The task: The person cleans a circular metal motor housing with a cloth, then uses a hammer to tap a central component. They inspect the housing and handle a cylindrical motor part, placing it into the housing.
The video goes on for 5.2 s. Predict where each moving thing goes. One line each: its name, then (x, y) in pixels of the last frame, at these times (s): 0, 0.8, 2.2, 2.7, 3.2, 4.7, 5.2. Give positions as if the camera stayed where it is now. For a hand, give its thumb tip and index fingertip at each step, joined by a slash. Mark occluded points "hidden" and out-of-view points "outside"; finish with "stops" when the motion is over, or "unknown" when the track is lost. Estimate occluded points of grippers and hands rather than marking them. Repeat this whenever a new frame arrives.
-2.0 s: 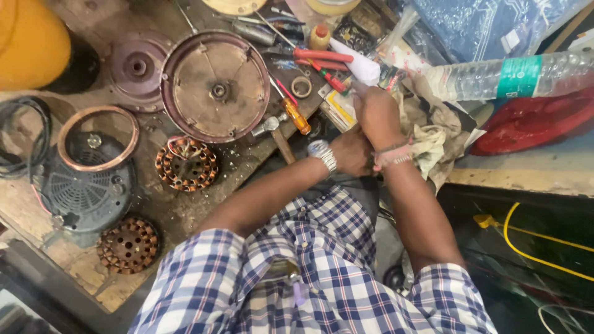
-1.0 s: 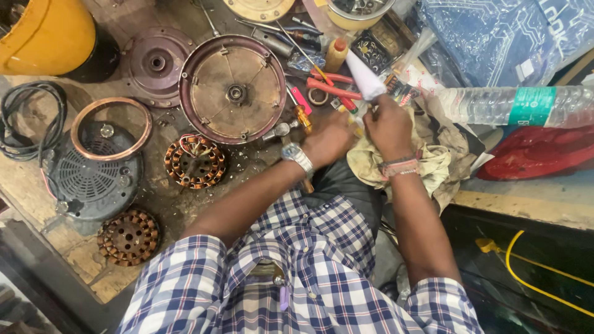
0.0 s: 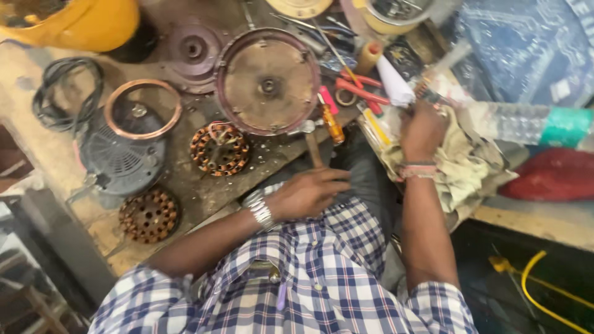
small oil bottle with red cap: (368, 58) (368, 58) (378, 37) (292, 80) (285, 84) (279, 91) (394, 55)
left hand: (331, 197)/(347, 184) (262, 98)/(266, 89) (235, 127)/(228, 104) (246, 136)/(241, 112) (243, 136)/(241, 120) (242, 136)/(239, 121) (236, 127)/(233, 109)
right hand: (404, 115)/(411, 109) (299, 120)/(300, 105) (367, 46)/(390, 25) (290, 94)/(306, 55) (286, 97)/(298, 62) (288, 101)/(303, 69) (392, 65)/(417, 60)

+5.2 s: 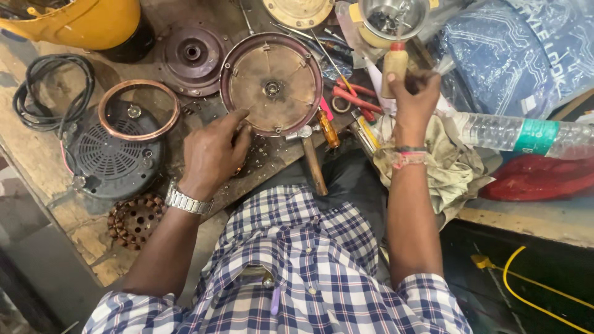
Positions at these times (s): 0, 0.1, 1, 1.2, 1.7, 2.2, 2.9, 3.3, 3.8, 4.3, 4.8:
round maroon motor housing: (271, 84) (271, 84) (268, 86) (284, 74) (295, 90) (292, 114) (278, 108) (271, 108) (255, 101) (241, 98) (248, 103)
small oil bottle with red cap: (394, 70) (388, 71) (361, 72) stops
hammer with wooden handle: (312, 160) (312, 160) (312, 160) (312, 160) (312, 160) (312, 160) (312, 160) (308, 159) (315, 148) (316, 147) (325, 129)
left hand: (248, 129)/(246, 111) (249, 130)/(247, 113) (264, 107)/(264, 94) (274, 110)/(286, 81) (266, 123)/(295, 108) (267, 141)/(285, 129) (252, 133)/(256, 132) (248, 131)/(237, 137) (235, 129)/(230, 138) (223, 129)/(225, 133) (229, 135)/(228, 135)
right hand: (390, 78)/(412, 75) (382, 79)/(410, 63) (295, 122)/(296, 105) (304, 130)/(315, 99) (305, 156)/(317, 53) (296, 154)/(290, 73) (346, 150)/(330, 153) (315, 185)/(329, 169) (327, 167)/(331, 157) (325, 163)/(333, 154) (338, 151)/(347, 144)

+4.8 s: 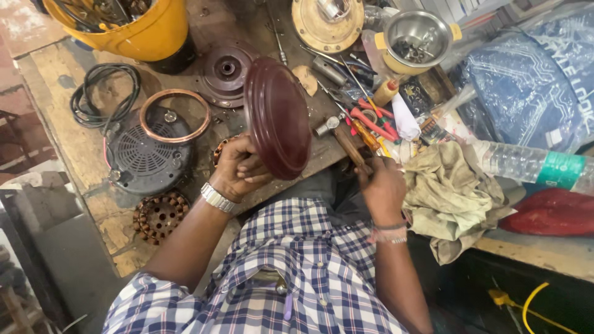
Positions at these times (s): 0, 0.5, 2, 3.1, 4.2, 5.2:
round maroon motor housing: (278, 118) (300, 133) (306, 135) (311, 140) (305, 139) (302, 134)
hammer with wooden handle: (347, 147) hidden hidden hidden (344, 171) (344, 171)
left hand: (258, 145)/(258, 145) (278, 153)/(288, 151) (284, 155)/(302, 148) (297, 153)/(307, 153) (285, 156)/(289, 151) (284, 150)/(288, 150)
right hand: (358, 168)/(367, 162) (319, 182)/(338, 110) (337, 164)/(339, 149) (321, 143)/(327, 148) (355, 192)/(342, 198) (348, 190)/(338, 195)

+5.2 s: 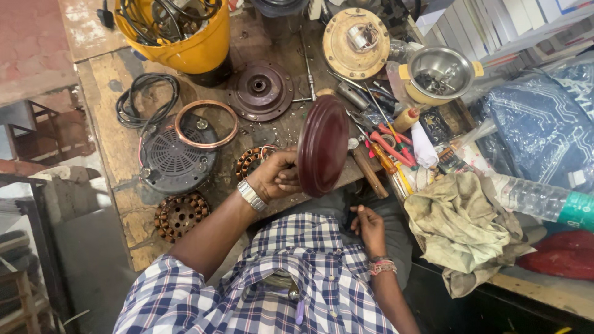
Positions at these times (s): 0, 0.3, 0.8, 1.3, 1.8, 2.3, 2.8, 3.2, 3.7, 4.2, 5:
round maroon motor housing: (323, 146) (321, 139) (320, 133) (318, 130) (317, 133) (318, 133) (318, 135) (317, 135) stops
left hand: (304, 159)/(308, 159) (301, 153)/(301, 155) (301, 149)/(300, 150) (299, 146)/(297, 148) (297, 150)/(299, 150) (297, 150)/(301, 148) (297, 149)/(302, 150) (296, 151)/(297, 153) stops
right hand: (361, 207)/(350, 210) (361, 208)/(351, 211) (361, 207)/(351, 210) (357, 205)/(349, 205) (345, 163)/(357, 132) (333, 159)/(348, 123) (327, 161)/(342, 120) (326, 162)/(341, 121) (324, 161)/(338, 124) (324, 160)/(345, 120) (324, 158)/(350, 120)

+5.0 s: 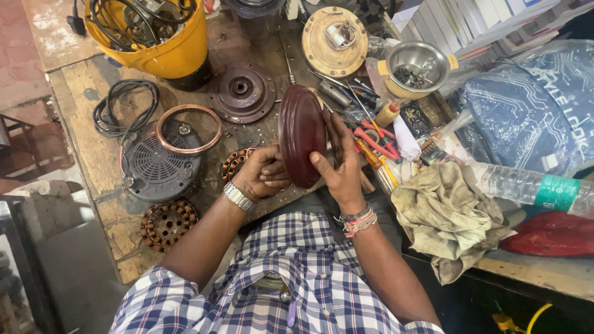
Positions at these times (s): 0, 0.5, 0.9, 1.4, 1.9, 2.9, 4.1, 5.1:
left hand: (284, 153)/(287, 153) (284, 152)/(284, 154) (284, 152)/(283, 154) (283, 152)/(283, 154) (284, 157)/(302, 148) (281, 154)/(299, 146) (286, 155)/(291, 153) (292, 161)/(308, 151)
right hand: (312, 154)/(335, 115) (313, 154)/(334, 115) (313, 154)/(333, 115) (312, 155)/(331, 116) (315, 158)/(324, 110) (356, 154)/(337, 193) (357, 174)/(349, 167) (321, 187)/(335, 137)

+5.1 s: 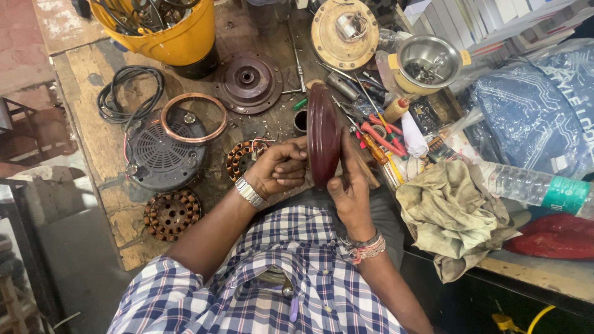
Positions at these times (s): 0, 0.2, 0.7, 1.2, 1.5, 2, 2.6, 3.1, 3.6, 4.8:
round maroon motor housing: (323, 136) (326, 138) (327, 144) (319, 146) (320, 142) (318, 138) (316, 135) (316, 134) (327, 136) (355, 151)
left hand: (301, 154)/(318, 145) (303, 156)/(320, 147) (301, 161)/(327, 149) (295, 155)/(309, 150) (297, 153)/(316, 146) (296, 151)/(310, 148) (295, 149)/(292, 150) (294, 149)/(294, 149) (304, 155)/(322, 145) (312, 137)/(320, 108)
right hand: (332, 182)/(347, 132) (321, 183)/(346, 131) (341, 149)/(336, 119) (337, 139)/(334, 142) (357, 140)/(348, 182) (363, 146)/(343, 156) (341, 160)/(338, 150) (344, 154)/(353, 129) (352, 157)/(346, 119) (405, 158)/(389, 143)

